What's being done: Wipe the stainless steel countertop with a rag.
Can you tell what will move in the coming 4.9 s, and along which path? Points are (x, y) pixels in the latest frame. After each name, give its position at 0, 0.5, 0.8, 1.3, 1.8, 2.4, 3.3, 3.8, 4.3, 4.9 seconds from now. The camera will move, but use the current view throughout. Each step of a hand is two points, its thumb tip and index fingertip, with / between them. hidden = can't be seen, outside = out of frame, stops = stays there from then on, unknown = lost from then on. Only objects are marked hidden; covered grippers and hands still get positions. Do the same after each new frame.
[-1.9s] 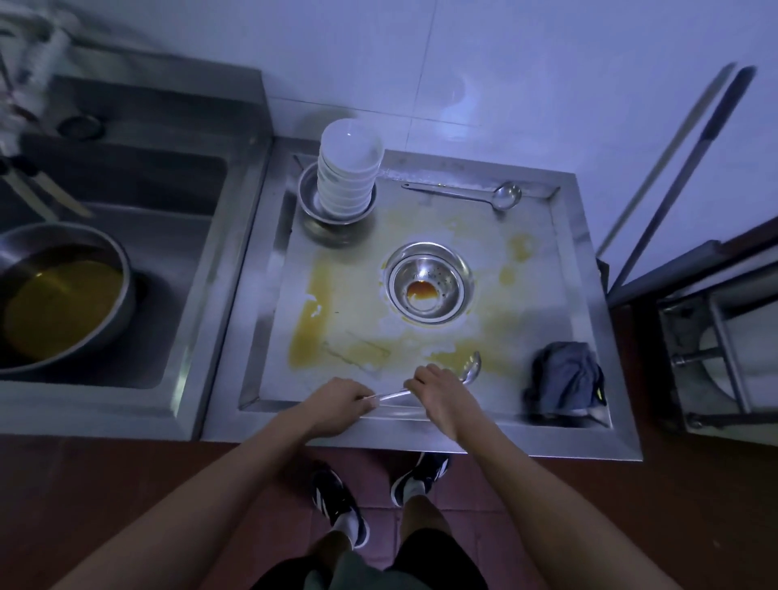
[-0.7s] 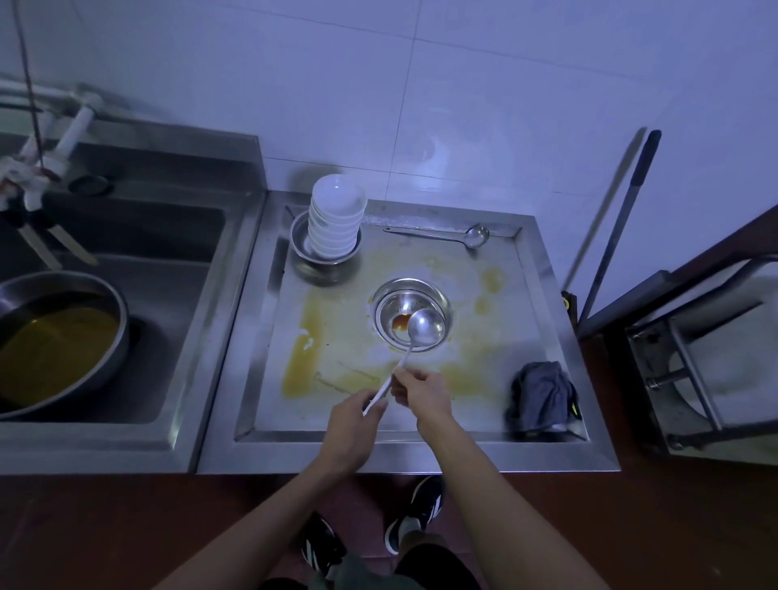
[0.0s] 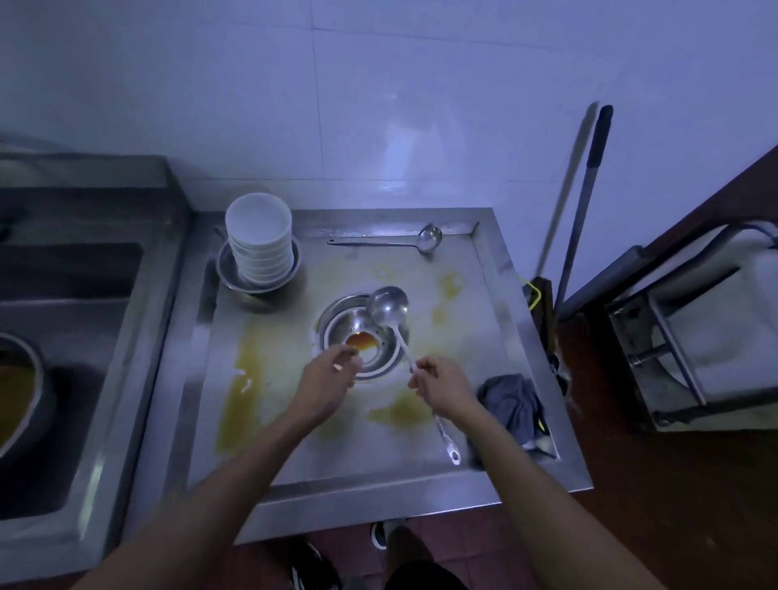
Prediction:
steel ladle: (411, 361) (425, 289) (411, 261) (396, 240) (388, 243) (390, 245) (387, 238) stops
dark gray rag: (511, 411) (511, 411) (511, 411) (511, 411) (511, 411) (511, 411) (511, 411) (511, 411) (511, 411) (502, 425)
left hand: (357, 358)/(358, 355) (415, 322)/(408, 340) (384, 283)/(387, 287) (354, 240)/(358, 243) (347, 235)/(349, 239) (350, 243)/(348, 245) (347, 239)/(349, 237) (356, 243)/(356, 242) (427, 296)/(429, 295) (460, 360)/(462, 356)
right hand: (417, 372)/(411, 378) (426, 302)/(418, 305) (409, 266)/(404, 269) (387, 242)/(386, 241) (380, 244)/(379, 244) (395, 252)/(392, 243) (403, 238)/(395, 235) (409, 252)/(400, 242) (461, 321)/(464, 314) (487, 406)/(509, 384)

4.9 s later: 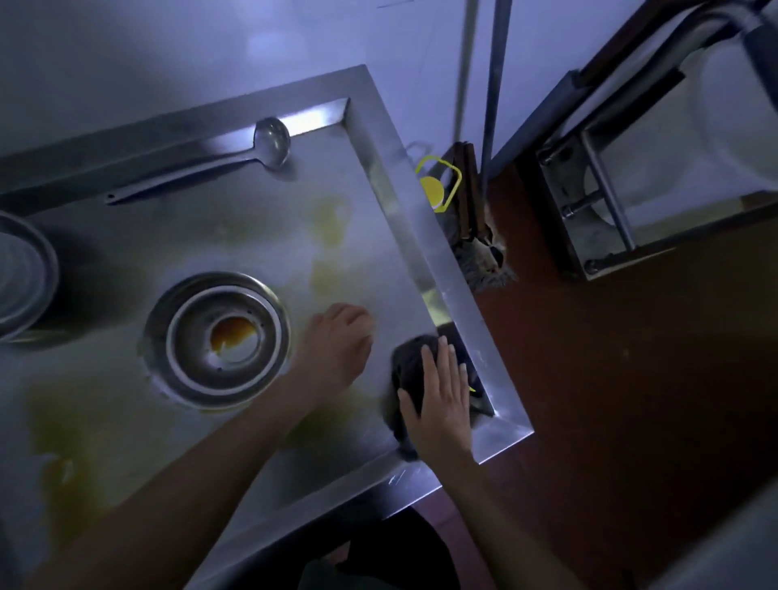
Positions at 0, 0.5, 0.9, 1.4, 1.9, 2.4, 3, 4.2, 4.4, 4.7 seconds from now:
dark gray rag: (430, 389) (394, 288) (355, 170) (393, 275) (367, 203) (397, 184) (445, 301) (453, 313) (472, 339) (440, 369)
left hand: (361, 339)/(364, 328) (326, 286)/(331, 273) (297, 252)/(298, 236) (313, 259)/(319, 245) (318, 252)/(323, 233) (339, 265)/(342, 247) (368, 277)/(361, 248) (388, 357)/(388, 337) (383, 412)/(381, 394) (326, 467)/(333, 441)
right hand: (405, 388)/(429, 349) (361, 279)/(372, 241) (321, 157)/(327, 120) (358, 260)/(361, 223) (332, 192)/(337, 156) (369, 181)/(370, 144) (422, 291)/(426, 255) (444, 340)/(447, 304) (463, 387)/(469, 350) (406, 439)/(416, 396)

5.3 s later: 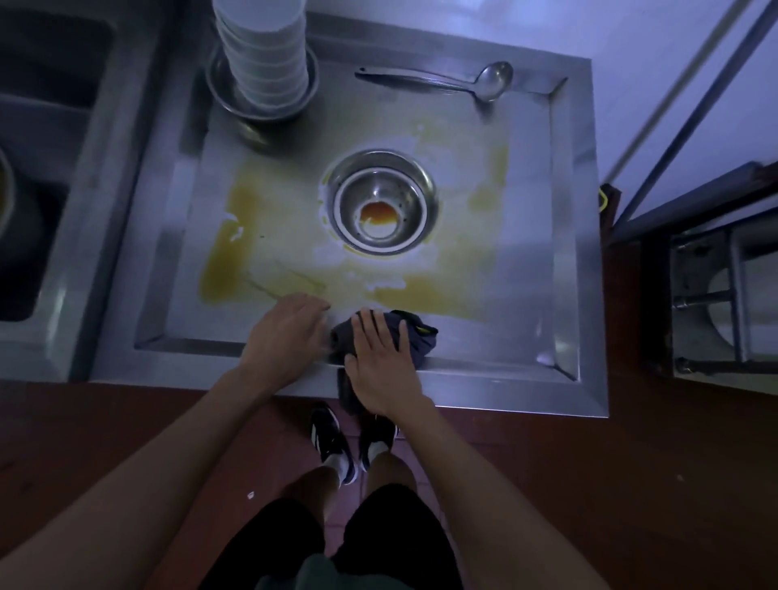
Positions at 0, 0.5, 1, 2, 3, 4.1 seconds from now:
dark gray rag: (382, 347) (543, 373) (402, 367) (184, 352) (515, 349) (204, 284)
left hand: (317, 321)/(322, 307) (427, 362)/(434, 350) (281, 370)/(289, 359) (110, 408)/(128, 377) (397, 375)/(404, 354) (135, 353)/(151, 342)
right hand: (351, 354)/(360, 318) (519, 365)/(522, 343) (369, 362)/(381, 336) (149, 364)/(164, 321) (491, 345)/(507, 323) (172, 304)/(180, 263)

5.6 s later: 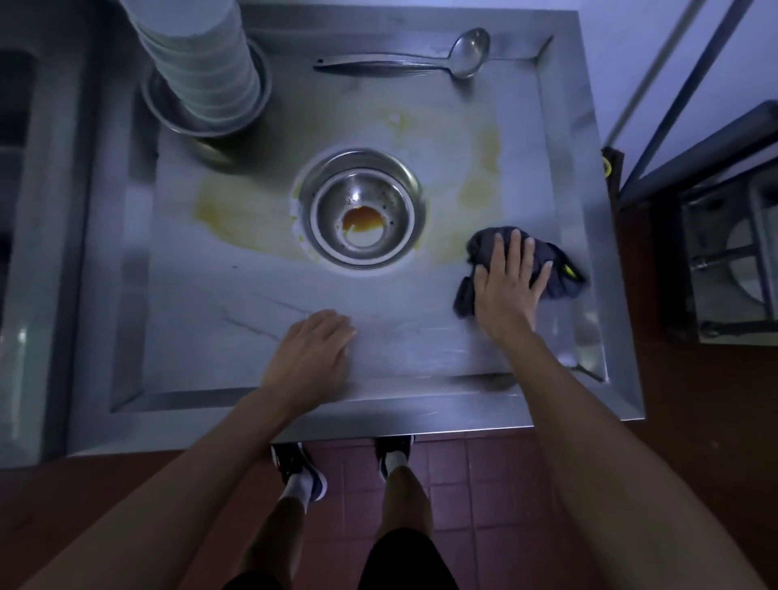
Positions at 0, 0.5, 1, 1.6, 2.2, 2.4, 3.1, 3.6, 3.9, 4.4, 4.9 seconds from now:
dark gray rag: (517, 268) (244, 300) (288, 291) (518, 333) (296, 350) (371, 333) (500, 133) (461, 207) (452, 225) (473, 144) (482, 126)
left hand: (339, 350)/(343, 338) (144, 386)/(164, 368) (186, 387)/(201, 374) (343, 377)/(350, 363) (186, 384)/(197, 362) (261, 367)/(274, 337) (410, 248)/(410, 230) (387, 222)/(388, 214) (357, 198)/(364, 186) (380, 80)/(381, 61) (373, 72)/(372, 66)
right hand: (485, 268)/(506, 239) (209, 319)/(219, 281) (261, 310)/(266, 272) (486, 327)/(515, 303) (260, 367)/(274, 321) (334, 338)/(360, 304) (467, 136)/(483, 109) (425, 213)/(440, 181) (415, 230)/(435, 200) (441, 145)/(460, 120) (450, 127)/(467, 105)

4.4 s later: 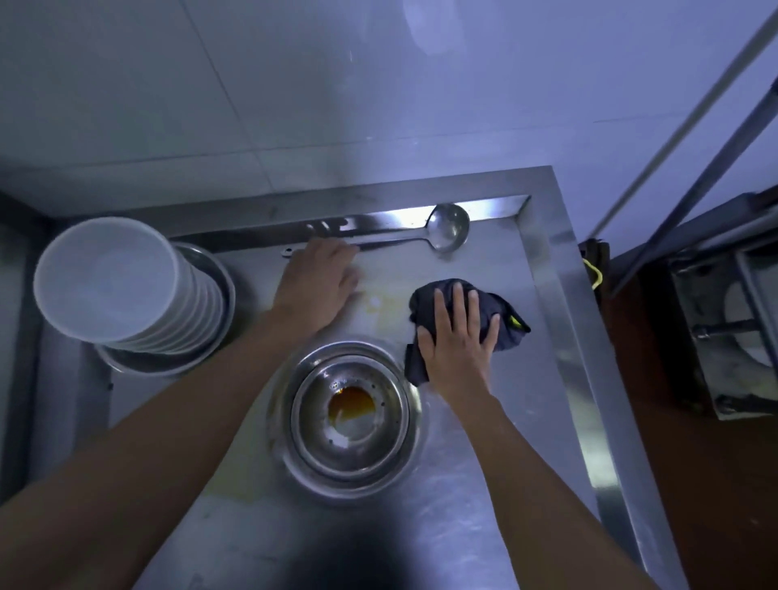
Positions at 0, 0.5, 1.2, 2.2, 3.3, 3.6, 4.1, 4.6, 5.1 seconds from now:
steel ladle: (379, 237) (383, 240) (372, 250) (319, 243) (301, 281) (280, 293) (322, 283) (316, 284) (264, 306)
steel ladle: (379, 240) (383, 243) (372, 253) (320, 246) (302, 284) (281, 295) (324, 285) (318, 286) (266, 308)
dark gray rag: (462, 322) (469, 303) (470, 294) (310, 252) (390, 252) (292, 258) (381, 294) (487, 291) (297, 306)
left hand: (353, 274)/(352, 251) (345, 255)/(344, 248) (341, 261)/(337, 267) (279, 271)/(280, 275) (263, 315)/(261, 317) (238, 331)/(240, 333) (287, 311)/(283, 310) (276, 313)/(272, 310) (220, 347)/(219, 347)
right hand: (427, 326)/(444, 294) (435, 308)/(449, 277) (437, 301)/(451, 269) (279, 283)/(279, 242) (353, 267)/(367, 255) (274, 282)/(268, 242) (355, 321)/(352, 285) (451, 297)/(465, 265) (261, 340)/(262, 304)

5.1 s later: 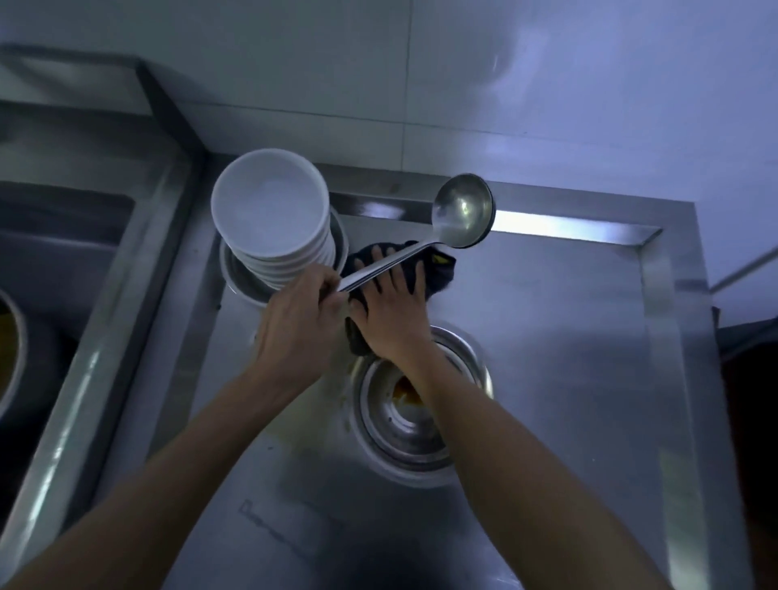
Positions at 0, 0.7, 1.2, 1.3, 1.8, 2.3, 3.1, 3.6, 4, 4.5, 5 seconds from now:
steel ladle: (387, 263) (483, 239) stops
steel ladle: (388, 265) (483, 242) stops
dark gray rag: (395, 280) (602, 309) (602, 307) (602, 307) (621, 278) (617, 316) (369, 321) (258, 440) (309, 353) (214, 456) (335, 495)
left hand: (338, 290)/(337, 290) (447, 247)/(445, 251) (454, 228)/(448, 229) (455, 227)/(447, 228) (443, 235)/(446, 234) (446, 260)/(457, 238) (274, 398)/(284, 386) (205, 415)/(221, 400) (155, 438)/(173, 422) (131, 475)/(149, 458) (219, 450)/(238, 437)
right hand: (356, 301)/(362, 270) (565, 309)/(581, 281) (565, 309)/(582, 280) (565, 309)/(581, 279) (587, 277)/(604, 248) (582, 315)/(603, 288) (333, 325)/(347, 290) (210, 477)/(220, 431) (275, 373)/(283, 332) (168, 488)/(184, 431) (300, 510)/(315, 461)

